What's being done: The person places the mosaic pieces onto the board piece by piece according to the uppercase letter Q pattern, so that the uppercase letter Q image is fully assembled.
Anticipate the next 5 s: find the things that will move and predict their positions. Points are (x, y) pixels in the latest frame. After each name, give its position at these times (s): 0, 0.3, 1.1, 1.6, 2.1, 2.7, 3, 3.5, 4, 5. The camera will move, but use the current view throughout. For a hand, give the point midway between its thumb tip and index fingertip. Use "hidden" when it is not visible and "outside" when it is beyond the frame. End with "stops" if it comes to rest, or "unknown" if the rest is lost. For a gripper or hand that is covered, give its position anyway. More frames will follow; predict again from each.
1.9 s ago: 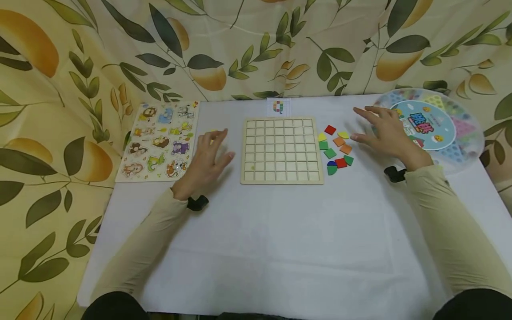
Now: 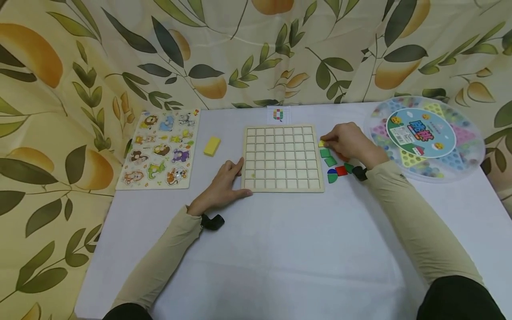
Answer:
yellow quarter-circle mosaic piece: (322, 143) (323, 142) (318, 134) (294, 131) (278, 135) (271, 137) stops
right hand: (332, 142) (332, 142) (329, 134) (305, 131) (290, 133) (283, 137) (281, 138) (280, 138) (282, 137) (343, 137)

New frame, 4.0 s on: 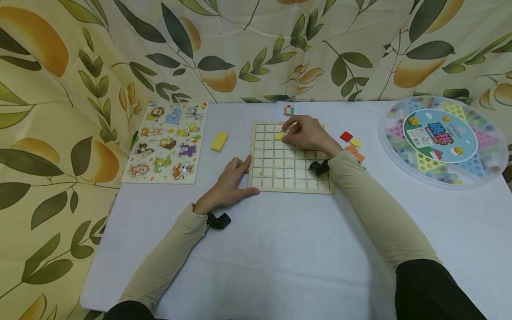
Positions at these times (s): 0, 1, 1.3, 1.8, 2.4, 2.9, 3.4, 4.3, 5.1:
red square mosaic piece: (346, 137) (346, 137) (347, 136) (348, 132) (339, 125) (318, 129) (301, 132) (290, 137) (289, 137)
right hand: (293, 135) (357, 137) (357, 138) (355, 133) (345, 127) (326, 130) (310, 133) (300, 138) (300, 136)

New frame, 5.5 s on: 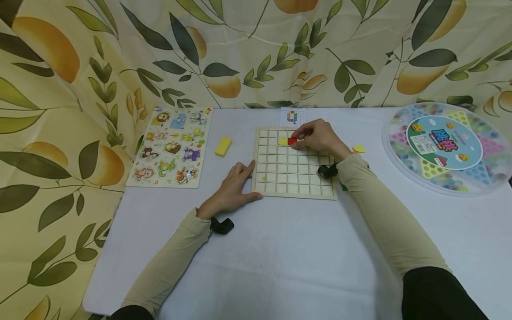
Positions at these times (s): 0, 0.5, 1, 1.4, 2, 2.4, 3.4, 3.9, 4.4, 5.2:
yellow quarter-circle mosaic piece: (359, 148) (359, 148) (359, 147) (358, 147) (352, 145) (354, 143) (344, 138) (329, 131) (314, 133) (303, 140)
right hand: (302, 142) (322, 135) (349, 139) (367, 146) (361, 142) (360, 144) (350, 139) (336, 132) (321, 134) (310, 142)

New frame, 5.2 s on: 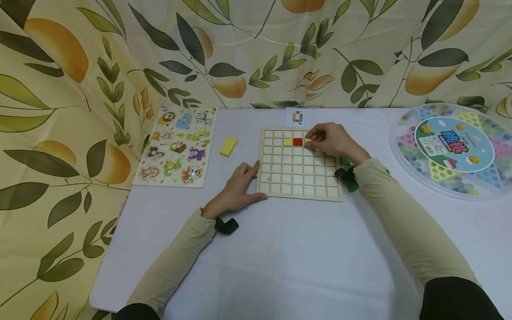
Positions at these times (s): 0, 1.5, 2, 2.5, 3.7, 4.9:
green square mosaic piece: (345, 161) (345, 161) (345, 161) (345, 161) (346, 150) (327, 142)
right hand: (316, 142) (315, 143) (323, 140) (350, 150) (356, 150) (339, 142)

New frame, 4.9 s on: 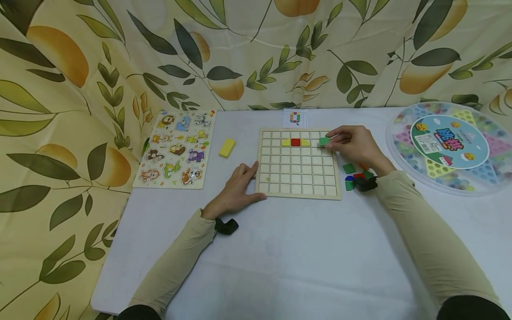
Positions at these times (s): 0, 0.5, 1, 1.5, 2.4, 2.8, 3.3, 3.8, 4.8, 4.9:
green square mosaic piece: (324, 141) (311, 146) (307, 148) stops
green square mosaic piece: (349, 168) (349, 168) (349, 168) (349, 168) (349, 168) (349, 168) (349, 168) (349, 167) (342, 156) (342, 156)
right hand: (335, 142) (323, 147) (318, 149) (318, 151) (318, 151) (320, 150) (344, 151) (356, 167) (351, 154) (350, 152)

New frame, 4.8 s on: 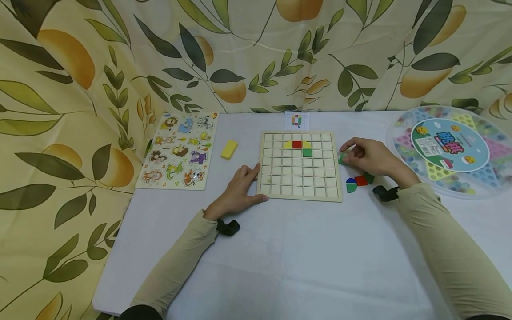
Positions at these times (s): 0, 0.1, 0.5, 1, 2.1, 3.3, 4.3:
green square mosaic piece: (343, 158) (343, 158) (340, 154) (328, 152) (308, 159) stops
right hand: (351, 156) (351, 155) (349, 153) (339, 153) (319, 160) (318, 162) (367, 154)

